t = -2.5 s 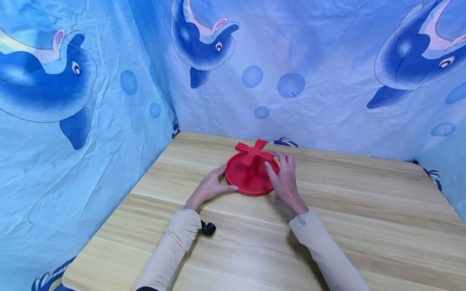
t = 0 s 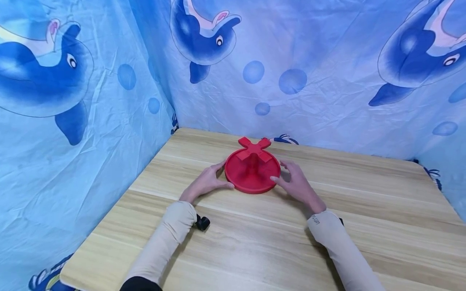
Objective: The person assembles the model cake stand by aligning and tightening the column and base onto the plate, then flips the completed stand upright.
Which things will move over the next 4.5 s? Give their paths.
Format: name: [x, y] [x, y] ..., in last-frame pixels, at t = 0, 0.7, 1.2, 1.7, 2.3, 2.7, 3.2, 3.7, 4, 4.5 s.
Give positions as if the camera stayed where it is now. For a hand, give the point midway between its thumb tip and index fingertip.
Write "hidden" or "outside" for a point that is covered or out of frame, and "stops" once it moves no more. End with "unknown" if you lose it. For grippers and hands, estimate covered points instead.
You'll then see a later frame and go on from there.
red round cake stand plate: [253, 173] [252, 173] [254, 174] [263, 170] [280, 161] [285, 163] [290, 168] [290, 168] [290, 167] [288, 165]
red cross-shaped base with column: [254, 150] [254, 149] [257, 149] [266, 142] [282, 136] [286, 135] hidden hidden hidden [284, 191]
left hand: [228, 172] [227, 170] [229, 171] [235, 165] [253, 160] [259, 150] [260, 152] [258, 154] [256, 153] [254, 153]
right hand: [272, 170] [273, 176] [272, 176] [285, 172] [307, 160] [313, 161] [318, 163] [318, 164] stops

